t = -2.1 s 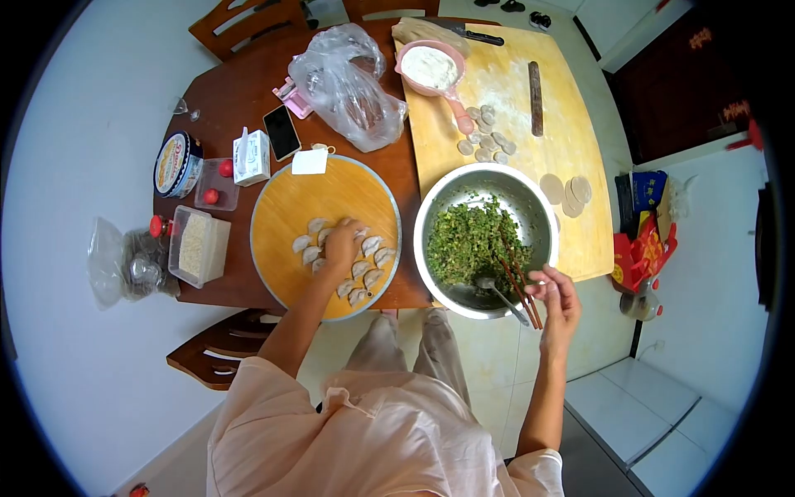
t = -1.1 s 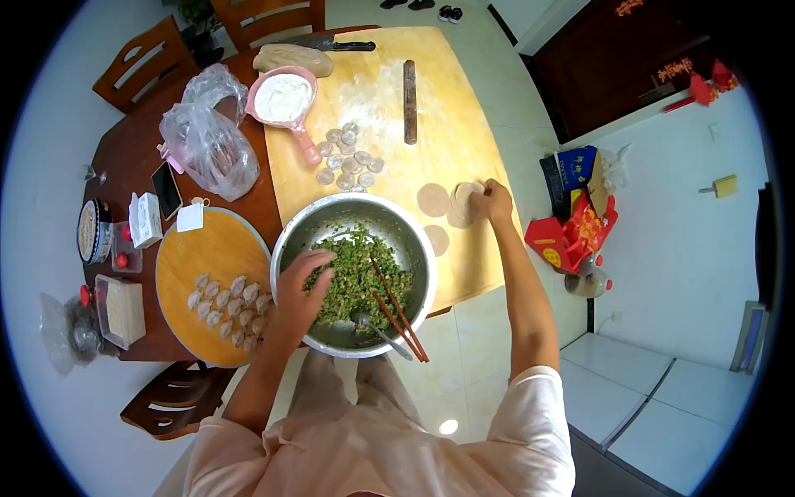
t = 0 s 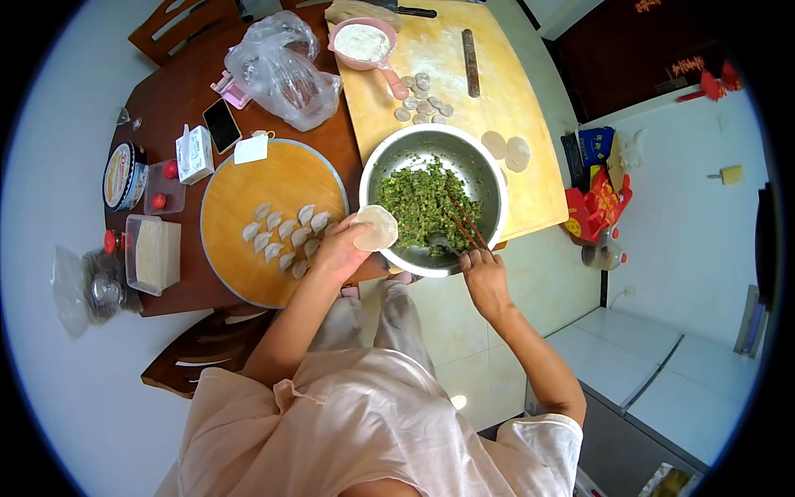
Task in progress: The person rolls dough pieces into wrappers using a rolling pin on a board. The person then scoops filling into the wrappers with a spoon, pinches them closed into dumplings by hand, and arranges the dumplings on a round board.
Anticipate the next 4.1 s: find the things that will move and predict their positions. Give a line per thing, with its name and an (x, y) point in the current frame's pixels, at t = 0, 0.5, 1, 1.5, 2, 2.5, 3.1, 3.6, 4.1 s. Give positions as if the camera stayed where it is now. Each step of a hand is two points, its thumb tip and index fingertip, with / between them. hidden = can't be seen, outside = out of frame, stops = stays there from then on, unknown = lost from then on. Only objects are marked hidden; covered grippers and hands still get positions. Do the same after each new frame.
metal spoon: (447, 250) (446, 253) (431, 262) (445, 248) (454, 247) (462, 222) (447, 233) (458, 228) (468, 230)
round dumpling wrapper: (374, 229) (359, 229) (365, 220) (388, 197) (392, 192) (426, 204) (435, 210) (438, 211) (447, 212)
left hand: (366, 224)/(374, 211) (351, 220)/(359, 211) (357, 210)/(362, 202) (373, 186)/(381, 182) (377, 181)/(385, 177) (409, 189)/(421, 186) (413, 189)/(430, 189) (417, 189)/(438, 194) (425, 186)/(447, 193)
right hand: (470, 267)/(468, 258) (455, 268)/(454, 256) (444, 277)/(440, 268) (469, 263)/(460, 260) (476, 261)/(467, 256) (486, 259)/(484, 244) (458, 274)/(459, 253) (486, 263)/(479, 248) (501, 262)/(496, 249)

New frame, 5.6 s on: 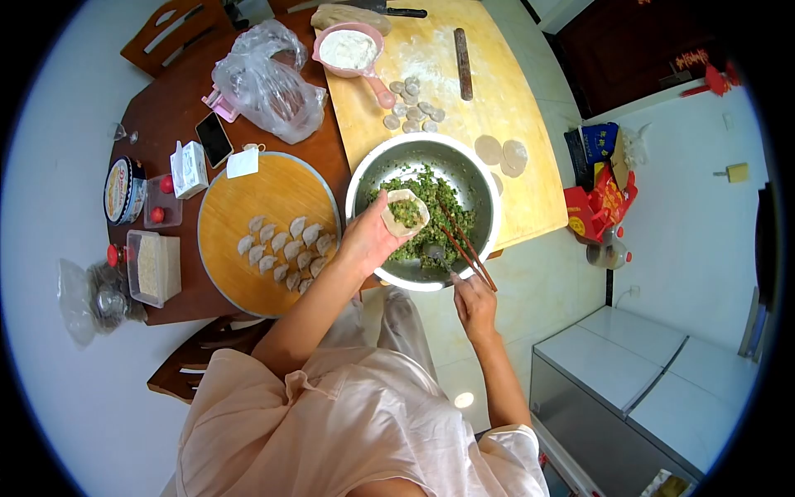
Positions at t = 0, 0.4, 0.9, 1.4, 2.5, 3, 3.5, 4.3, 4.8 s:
metal spoon: (443, 263) (444, 246) (440, 262) (446, 273) stops
round dumpling wrapper: (405, 212) (408, 213) (404, 215) (414, 263) (412, 297) (417, 287) (452, 301) (453, 329) (416, 330)
left hand: (383, 190)/(405, 193) (387, 193)/(408, 194) (379, 192)/(403, 194) (397, 231)/(423, 237) (422, 314)/(443, 241) (423, 303)/(435, 271) (433, 312)/(451, 283) (471, 353)/(476, 302) (429, 339)/(446, 313)
right hand: (460, 288)/(455, 275) (460, 286)/(460, 272) (450, 289)/(448, 273) (436, 287)/(436, 280) (421, 298)/(430, 289) (430, 296)/(438, 289) (437, 320)/(433, 249) (484, 323)/(453, 262) (448, 320)/(417, 268)

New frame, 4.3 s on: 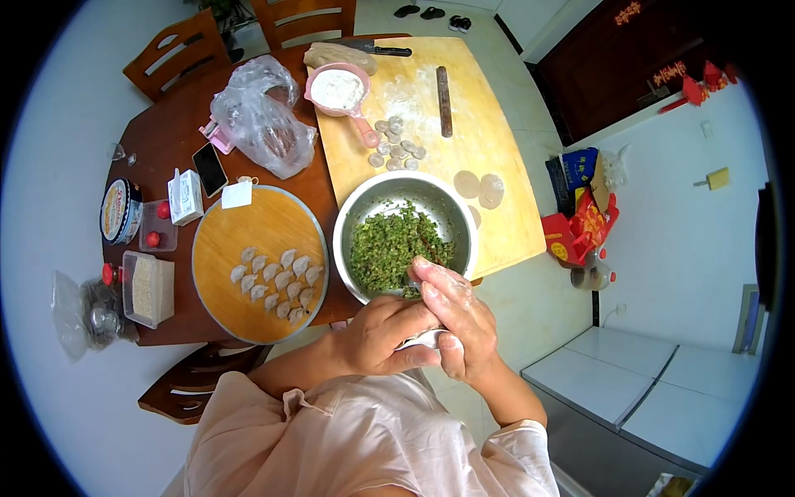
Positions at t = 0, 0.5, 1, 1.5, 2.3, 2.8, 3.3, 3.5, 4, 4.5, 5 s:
round dumpling wrapper: (425, 339) (396, 341) hidden hidden (322, 332) (327, 322) (316, 285) (278, 248) stops
left hand: (442, 360)/(445, 318) (405, 350)/(420, 328) (347, 330)/(356, 326) (329, 350)/(332, 346) (305, 340)/(323, 319) (301, 335)/(323, 292) (302, 274)/(312, 258) (275, 246)/(282, 244) (273, 247)/(275, 241) (275, 254)/(275, 244) (311, 228)/(309, 215)
right hand: (449, 333)/(422, 283) (420, 331)/(393, 290) (347, 329)/(337, 288) (322, 346)/(312, 322) (312, 339)/(313, 298) (335, 320)/(322, 293) (335, 300)/(329, 277) (381, 284)/(374, 270) (441, 258)/(432, 250) (511, 208)/(511, 204) (493, 183)/(498, 177)

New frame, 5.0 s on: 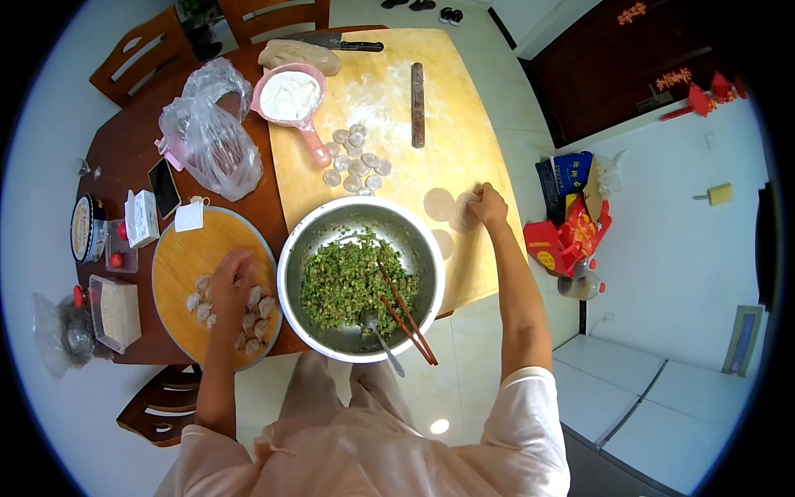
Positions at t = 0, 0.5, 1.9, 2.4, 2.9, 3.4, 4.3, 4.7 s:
metal spoon: (383, 343) (383, 343) (392, 343) (362, 353) (372, 336) (362, 348) (359, 350) hidden
round dumpling wrapper: (470, 205) (466, 219) (284, 332) (282, 327) (333, 334) (345, 329) (306, 336) (314, 392)
left hand: (251, 269)/(248, 254) (350, 268)/(351, 231) (284, 329)/(290, 313) (280, 323)/(284, 306) (318, 314)/(337, 303) (327, 307)/(349, 304) (291, 318)/(309, 311) (310, 371)/(329, 358)
right hand: (471, 202)/(478, 195) (478, 225)/(477, 220) (403, 365)/(407, 359) (376, 366)/(370, 362) (386, 380)/(382, 367) (372, 390)/(367, 375) (364, 377)/(361, 362) (330, 409)/(332, 410)

